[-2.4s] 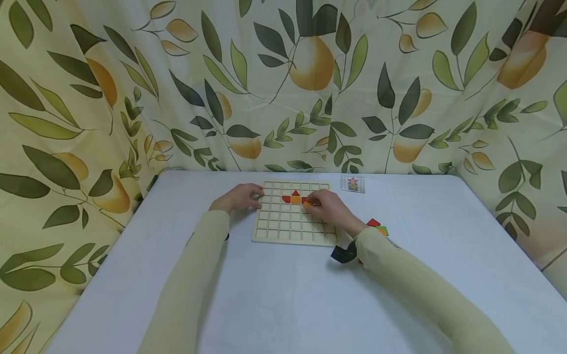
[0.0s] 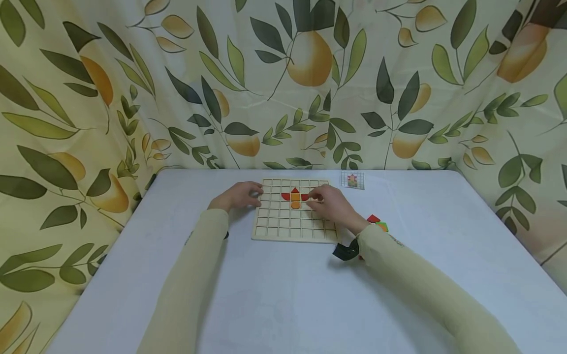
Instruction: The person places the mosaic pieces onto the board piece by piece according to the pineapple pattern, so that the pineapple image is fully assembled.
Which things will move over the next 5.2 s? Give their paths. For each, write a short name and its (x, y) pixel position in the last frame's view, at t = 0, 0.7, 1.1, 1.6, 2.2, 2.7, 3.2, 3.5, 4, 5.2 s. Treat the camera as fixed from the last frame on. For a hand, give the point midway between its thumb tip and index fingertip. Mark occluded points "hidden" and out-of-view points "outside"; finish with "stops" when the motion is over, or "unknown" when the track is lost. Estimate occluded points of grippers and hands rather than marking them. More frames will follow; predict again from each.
red quarter-circle mosaic piece: (373, 218) (373, 218) (372, 219) (370, 212) (369, 210) (367, 211) (363, 209) stops
right hand: (318, 200) (375, 208) (381, 216) (378, 214) (376, 212) (374, 212) (372, 211) stops

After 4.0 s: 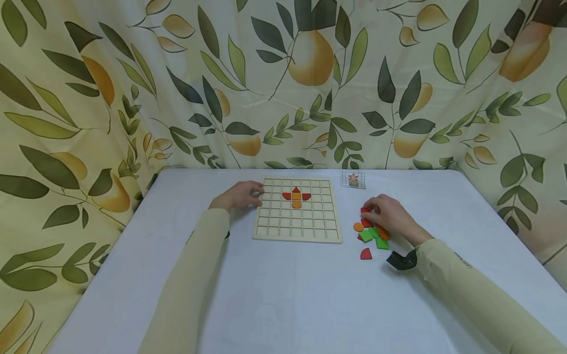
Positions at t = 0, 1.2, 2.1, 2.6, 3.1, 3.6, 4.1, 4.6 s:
red quarter-circle mosaic piece: (365, 210) (363, 210) (354, 210) (353, 209) (353, 210) (352, 210) (351, 210) (346, 203)
right hand: (372, 212) (369, 212) (363, 211) (363, 211) (361, 212) (360, 213) (359, 212) (351, 206)

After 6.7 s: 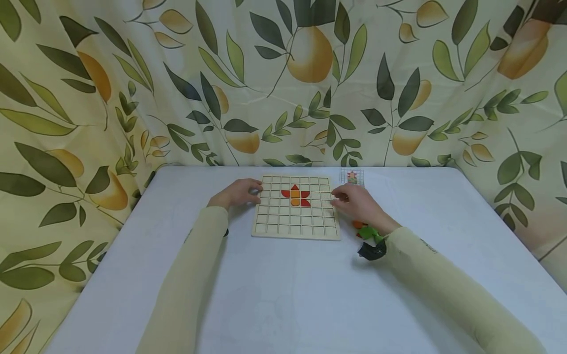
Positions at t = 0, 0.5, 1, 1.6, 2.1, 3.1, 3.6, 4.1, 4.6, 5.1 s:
red quarter-circle mosaic piece: (365, 221) (365, 221) (365, 221) (363, 219) (363, 219) (364, 211) (363, 207) (360, 210) stops
right hand: (341, 199) (376, 216) (373, 220) (363, 224) (367, 222) (370, 213) stops

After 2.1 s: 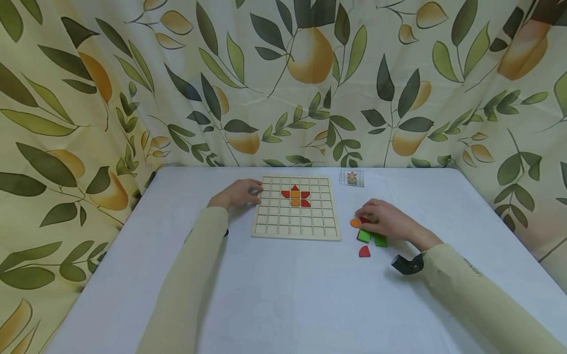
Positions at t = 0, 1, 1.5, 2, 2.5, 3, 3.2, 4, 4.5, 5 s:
red quarter-circle mosaic piece: (363, 219) (364, 211) (363, 207) (360, 211) (358, 212) (356, 212) stops
right hand: (367, 222) (370, 214) (369, 211) (368, 214) stops

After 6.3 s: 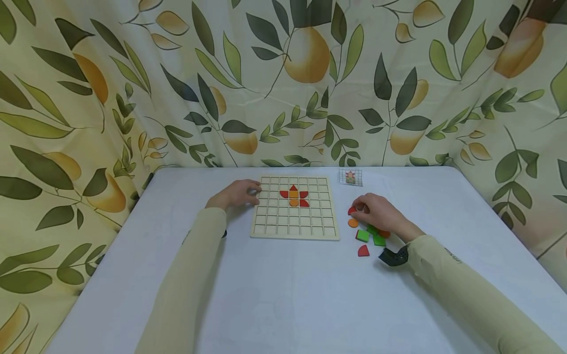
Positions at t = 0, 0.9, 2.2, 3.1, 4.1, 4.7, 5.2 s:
red quarter-circle mosaic piece: (351, 210) (350, 210) (322, 200) (282, 203) stops
right hand: (361, 212) (360, 211) (332, 202) (292, 202) (293, 205) (318, 190) (367, 202)

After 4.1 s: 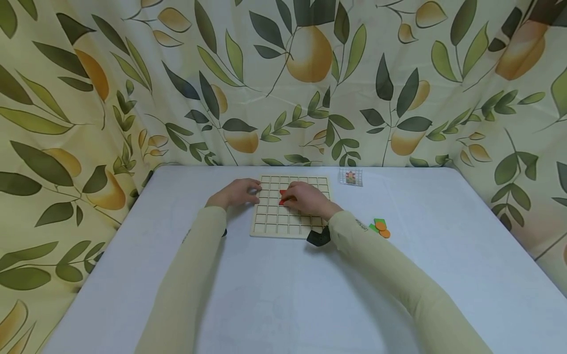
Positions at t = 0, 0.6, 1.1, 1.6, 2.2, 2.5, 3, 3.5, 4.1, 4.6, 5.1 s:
green square mosaic piece: (363, 235) (363, 235) (363, 235) (363, 235) (363, 235) (362, 234) (362, 234) (359, 222) (322, 208) (302, 208) (294, 209)
right hand: (293, 204) (319, 190) (368, 202) (386, 217) (376, 232) (373, 235) (371, 236) (368, 224) (331, 210) (311, 210) (303, 210)

